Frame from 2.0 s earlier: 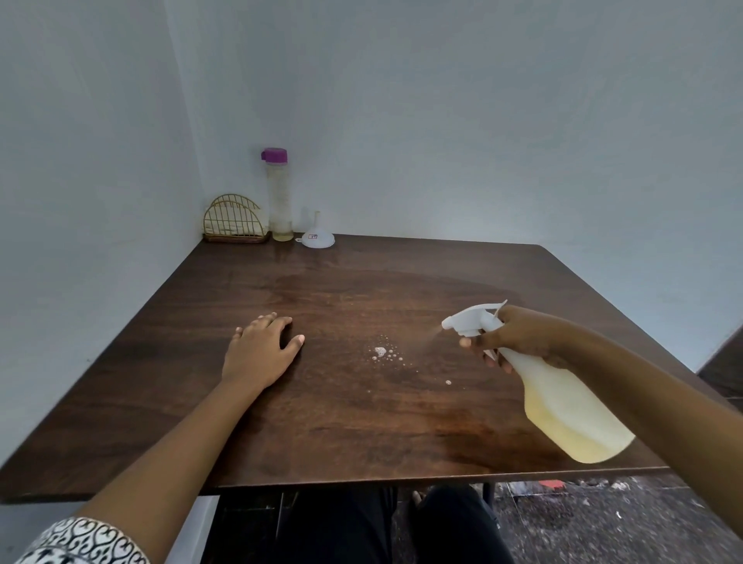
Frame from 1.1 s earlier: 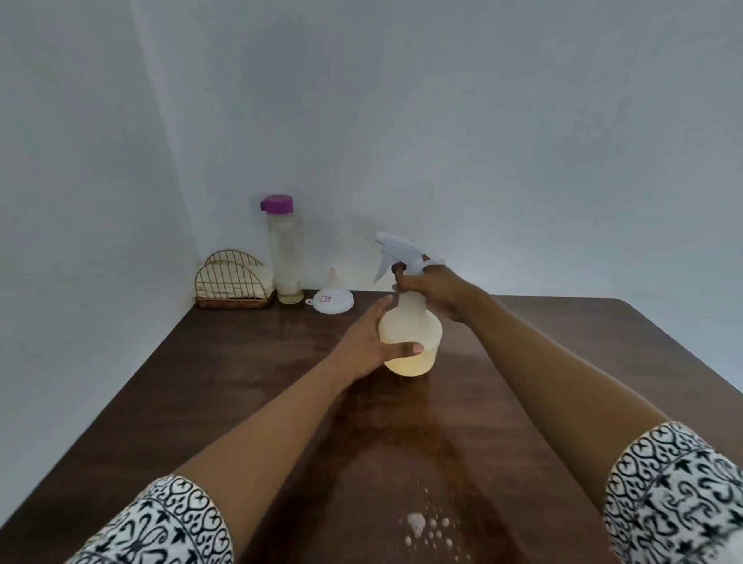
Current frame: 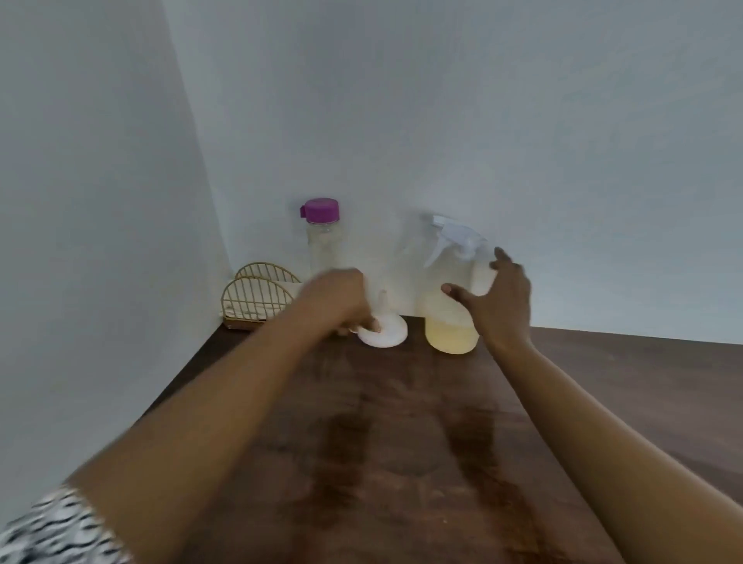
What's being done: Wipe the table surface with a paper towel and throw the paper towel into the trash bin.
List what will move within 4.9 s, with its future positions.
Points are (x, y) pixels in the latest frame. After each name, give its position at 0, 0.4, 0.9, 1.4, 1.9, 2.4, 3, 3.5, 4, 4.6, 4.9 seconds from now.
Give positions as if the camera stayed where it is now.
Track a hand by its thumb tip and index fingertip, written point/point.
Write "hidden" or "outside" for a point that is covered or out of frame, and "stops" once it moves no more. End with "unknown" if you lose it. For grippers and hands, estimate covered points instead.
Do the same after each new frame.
white paper towel: hidden hidden hidden (270, 292) (298, 272) (341, 312) hidden outside outside outside outside
left hand: (376, 324)/(352, 316) (257, 301)/(270, 255) (256, 302)/(277, 267) (252, 308)/(270, 262) (258, 305)/(257, 258) (323, 261)/(329, 252) unknown
right hand: (443, 284)/(492, 251) (307, 294)/(296, 268) (291, 287)/(288, 269) (288, 272)/(290, 270) (310, 241)/(305, 238) (359, 257)/(354, 252) unknown

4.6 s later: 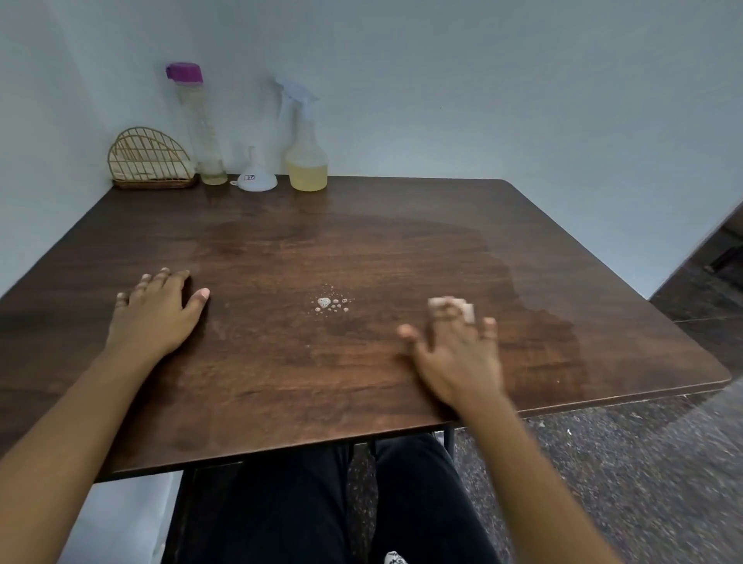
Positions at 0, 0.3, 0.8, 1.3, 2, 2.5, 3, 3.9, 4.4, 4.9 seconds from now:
white paper towel: (463, 314) (492, 307) (470, 278) (441, 253) (478, 233) (401, 217) (309, 216) (299, 209) (216, 221) (235, 241)
left hand: (203, 290)/(182, 270) (206, 290)/(183, 271) (220, 276)/(197, 256) (219, 262)/(207, 246) (220, 256)/(204, 240) (218, 254)/(202, 238) (208, 252)/(198, 237) (155, 245)/(151, 229) (140, 246)/(134, 233) (127, 256)/(134, 239)
right hand: (403, 325)/(437, 294) (463, 324)/(480, 292) (439, 289)/(458, 268) (413, 261)/(432, 245) (455, 230)/(483, 227) (372, 221)/(396, 212) (261, 222)/(298, 210) (263, 215)/(295, 206) (171, 234)/(209, 217) (176, 257)/(223, 236)

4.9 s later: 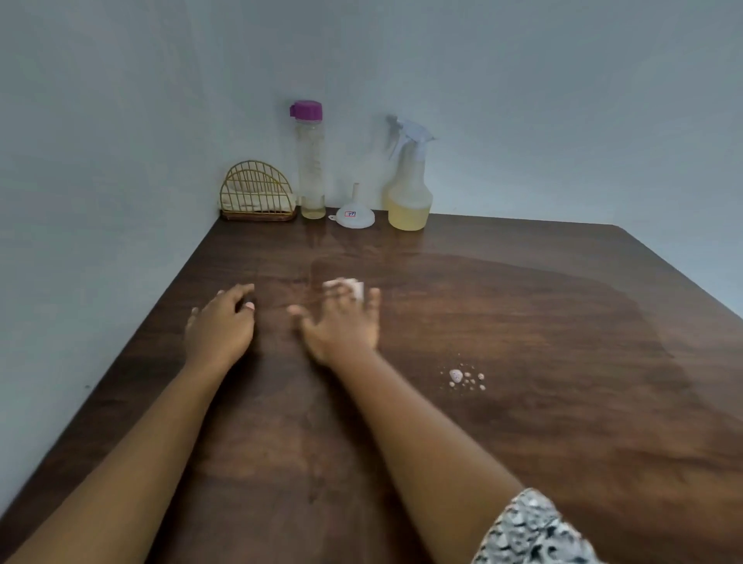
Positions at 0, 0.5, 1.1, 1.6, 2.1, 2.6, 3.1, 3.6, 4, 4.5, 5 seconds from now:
white paper towel: (351, 290) (479, 315) (556, 364) (441, 400) (333, 428) (567, 435) (672, 436) (503, 392) (608, 340) (387, 301) (487, 361)
left hand: (246, 300)/(250, 281) (262, 318)/(253, 295) (258, 327)/(254, 301) (257, 334)/(257, 308) (256, 338)/(256, 312) (262, 345)/(258, 318) (278, 342)/(270, 318) (287, 339)/(277, 316) (295, 309)/(291, 291) (279, 304)/(283, 290) (279, 306)/(286, 297)
right hand: (296, 306)/(335, 281) (429, 318)/(466, 300) (509, 369)/(549, 348) (401, 449)/(426, 373) (253, 504)/(314, 405) (500, 452)/(544, 405) (651, 451)/(659, 405) (457, 429)/(479, 370) (551, 337)/(587, 325) (353, 322)/(374, 290) (495, 375)/(470, 342)

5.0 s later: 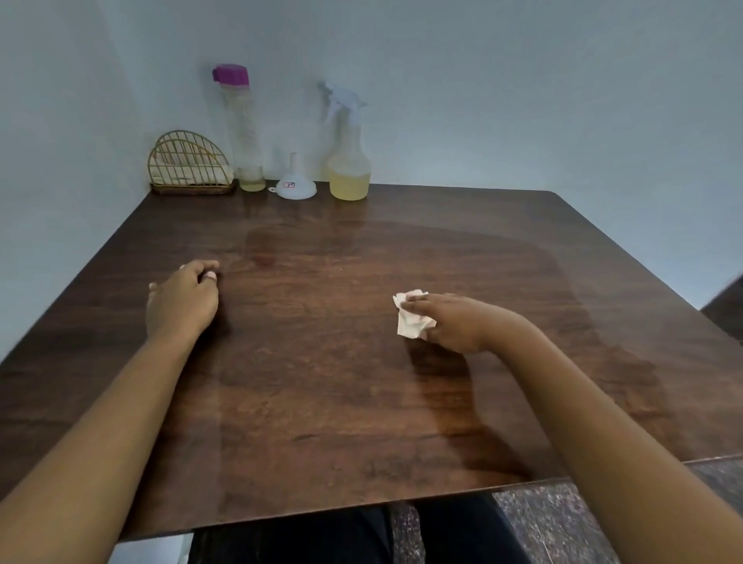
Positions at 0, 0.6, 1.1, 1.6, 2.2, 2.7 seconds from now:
white paper towel: (412, 315) (430, 281) (390, 540) (383, 548) (479, 247) (610, 195)
left hand: (206, 273)/(216, 265) (247, 303)/(256, 290) (255, 317)/(262, 303) (269, 335)/(278, 315) (480, 243)/(476, 250) (618, 192)/(602, 196)
right hand: (418, 327)/(397, 298) (439, 284)/(430, 280) (422, 532)/(375, 538) (403, 531)/(357, 522) (470, 253)/(479, 233) (613, 192)/(611, 191)

